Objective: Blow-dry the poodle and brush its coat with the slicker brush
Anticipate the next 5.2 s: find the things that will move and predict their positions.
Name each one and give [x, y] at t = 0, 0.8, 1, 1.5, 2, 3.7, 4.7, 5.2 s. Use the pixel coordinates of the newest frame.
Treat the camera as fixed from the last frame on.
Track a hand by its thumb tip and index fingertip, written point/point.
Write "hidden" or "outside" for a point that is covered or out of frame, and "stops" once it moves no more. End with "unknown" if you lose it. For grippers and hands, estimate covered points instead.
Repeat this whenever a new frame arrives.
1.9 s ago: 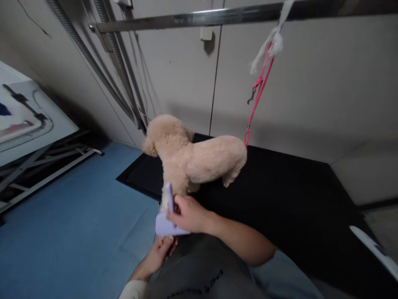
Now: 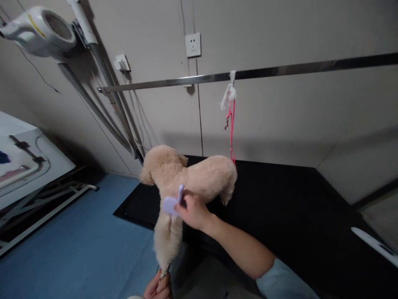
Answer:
lavender slicker brush: [175, 203] [179, 187] [177, 205] [169, 240] [165, 237] [177, 196] [193, 265] outside
left hand: [161, 269]/[158, 290] [161, 271]/[157, 292] [167, 269]/[165, 292] [183, 259]/[183, 272] [185, 260]/[189, 272] [179, 264]/[184, 291] [179, 250]/[175, 239] [149, 236]/[159, 230]
right hand: [176, 200]/[179, 197] [175, 199]/[176, 194] [175, 210]/[178, 206] [166, 224]/[171, 217] [162, 221]/[166, 215] [173, 208]/[174, 205] [180, 251]/[182, 253] [182, 291]/[187, 294]

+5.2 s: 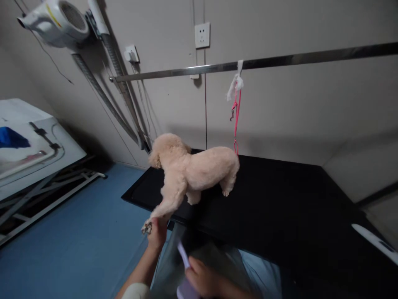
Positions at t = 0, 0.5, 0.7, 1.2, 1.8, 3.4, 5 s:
lavender slicker brush: [187, 274] [167, 220] [193, 188] [170, 199] [170, 197] [174, 265] hidden
apricot poodle: [192, 170] [190, 171] [191, 169] [188, 169] [186, 169] [192, 170] [197, 178]
left hand: [155, 214]/[163, 211] [142, 211]/[151, 206] [140, 212]/[147, 202] [134, 212]/[140, 202] [130, 215]/[134, 205] [146, 204]/[151, 196] [212, 171]/[201, 178]
right hand: [183, 264]/[187, 266] [173, 206]/[179, 201] [179, 197]/[184, 194] [175, 198]/[180, 194] [174, 192]/[178, 190] [172, 266]/[172, 268] unknown

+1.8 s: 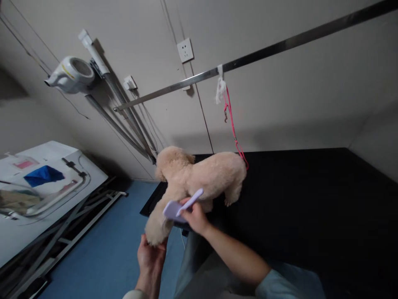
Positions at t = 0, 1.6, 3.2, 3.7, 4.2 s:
lavender slicker brush: [180, 208] [192, 281] hidden [196, 210] [191, 214]
apricot poodle: [195, 177] [197, 179] [198, 188] [203, 187] [203, 186]
left hand: [147, 230]/[150, 220] [157, 219]/[162, 210] [212, 179]/[203, 187] [226, 181]/[218, 192] [224, 175]/[217, 186]
right hand: [183, 204]/[187, 200] [190, 282]/[191, 285] unknown

